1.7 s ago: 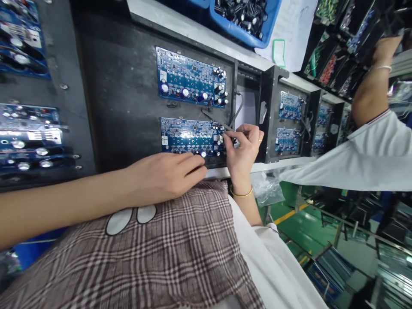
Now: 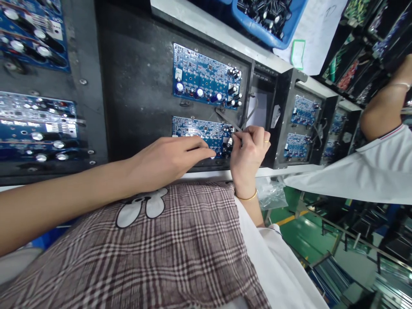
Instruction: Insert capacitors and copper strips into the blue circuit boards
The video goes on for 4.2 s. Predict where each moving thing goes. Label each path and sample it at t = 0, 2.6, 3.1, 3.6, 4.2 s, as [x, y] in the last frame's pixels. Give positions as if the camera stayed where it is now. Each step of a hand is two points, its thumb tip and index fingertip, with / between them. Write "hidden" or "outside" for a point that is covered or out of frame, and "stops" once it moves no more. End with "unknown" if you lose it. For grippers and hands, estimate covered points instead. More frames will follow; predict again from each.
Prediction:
bunch of copper strips: hidden hidden hidden [199, 134] [174, 88]
right hand: [237, 134]/[233, 135] [243, 75]/[239, 76] [243, 75]/[240, 76] [241, 77]/[238, 78] [197, 107]/[195, 109]

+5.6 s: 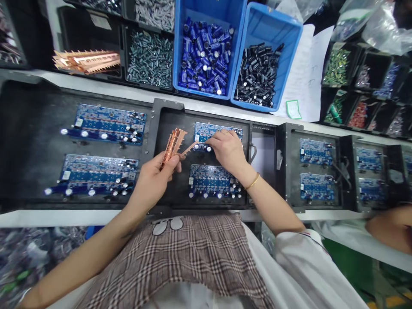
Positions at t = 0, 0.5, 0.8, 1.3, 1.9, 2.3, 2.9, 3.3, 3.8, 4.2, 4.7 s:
black tray with two blue circuit boards: [196, 158] [196, 158] [196, 158] [196, 158] [196, 158] [196, 158] [196, 158] [209, 168] [159, 157] [89, 146] [67, 140]
black tray with two blue circuit boards: [312, 167] [312, 167] [312, 167] [312, 167] [312, 167] [312, 167] [312, 167] [312, 167] [312, 167] [312, 167] [313, 176]
bunch of copper strips: [173, 149] [186, 154] [197, 167] [184, 166] [167, 166] [169, 170] [172, 172] [149, 161] [15, 154] outside [20, 148]
single copper strip: hidden [205, 164] [209, 176] [210, 177] [213, 180] [213, 180] [213, 180] [213, 180] [167, 186] [82, 176] hidden
left hand: [180, 157]/[182, 159] [191, 166]/[185, 169] [194, 180]/[189, 177] unknown
right hand: [211, 143]/[206, 146] [203, 175]/[199, 163] [220, 179]/[209, 178] [225, 180]/[216, 179] [228, 194]/[218, 191] [228, 195]/[218, 193] [233, 198]/[227, 191] [246, 184]/[251, 168] [205, 200]/[224, 156] [125, 185]/[138, 144] [275, 183]/[295, 180]

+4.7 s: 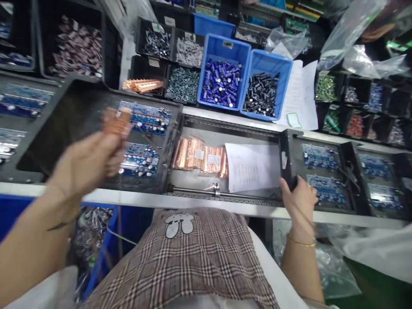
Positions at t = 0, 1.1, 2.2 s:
black tray with two blue circuit boards: [319, 174] [224, 148] [224, 148]
bunch of copper strips: [116, 126] [208, 146] [204, 144]
left hand: [119, 137]/[121, 149] [218, 154]/[212, 153] [212, 149]/[210, 154]
right hand: [283, 180]/[302, 177] [242, 135]/[235, 137] [239, 143]/[229, 144]

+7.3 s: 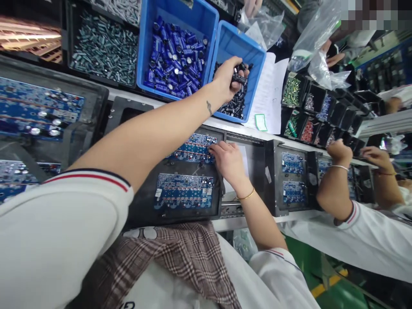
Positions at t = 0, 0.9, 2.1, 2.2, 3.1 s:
handful of black capacitors: [239, 76] [183, 215] [194, 186] stops
left hand: [243, 55]/[250, 68] [204, 201]/[204, 207] [199, 169]/[206, 174] [198, 166]/[204, 177] [202, 174]/[206, 174]
right hand: [210, 149]/[209, 149] [209, 162]/[206, 163] [209, 161]/[207, 160] [207, 164]/[205, 159] [219, 155]/[214, 156]

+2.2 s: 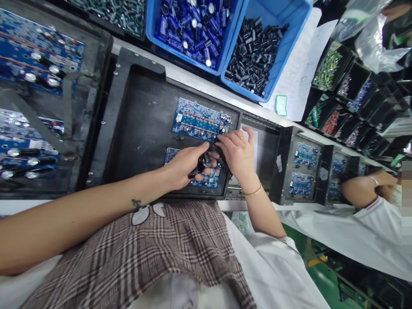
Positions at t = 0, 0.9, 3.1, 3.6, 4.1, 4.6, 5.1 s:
handful of black capacitors: [203, 163] [203, 164] hidden hidden [177, 204] [187, 219] [191, 214]
left hand: [210, 145]/[215, 157] [213, 153]/[218, 153] unknown
right hand: [219, 144]/[217, 138] [233, 136]/[227, 137] unknown

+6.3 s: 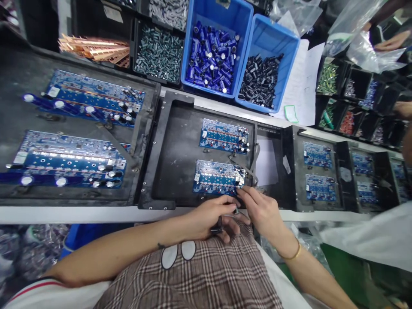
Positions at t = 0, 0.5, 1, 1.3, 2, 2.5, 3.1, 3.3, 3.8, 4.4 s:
handful of black capacitors: [220, 225] [230, 220] [232, 211] [224, 215] [218, 213] [272, 77] hidden hidden hidden hidden
handful of blue capacitors: hidden hidden hidden hidden hidden hidden [220, 58] [220, 43] [181, 130] [198, 204]
left hand: [240, 206]/[239, 207] [237, 200]/[242, 209] [237, 202]/[241, 207] [238, 209]/[236, 211] [236, 202]/[227, 207] [276, 87]/[270, 84] [237, 67]/[231, 61] [237, 49]/[233, 42] [199, 109]/[217, 112] [216, 176]/[218, 185]
right hand: [245, 200]/[235, 191] [254, 195]/[244, 189] [252, 191]/[244, 189] [254, 197]/[241, 193] unknown

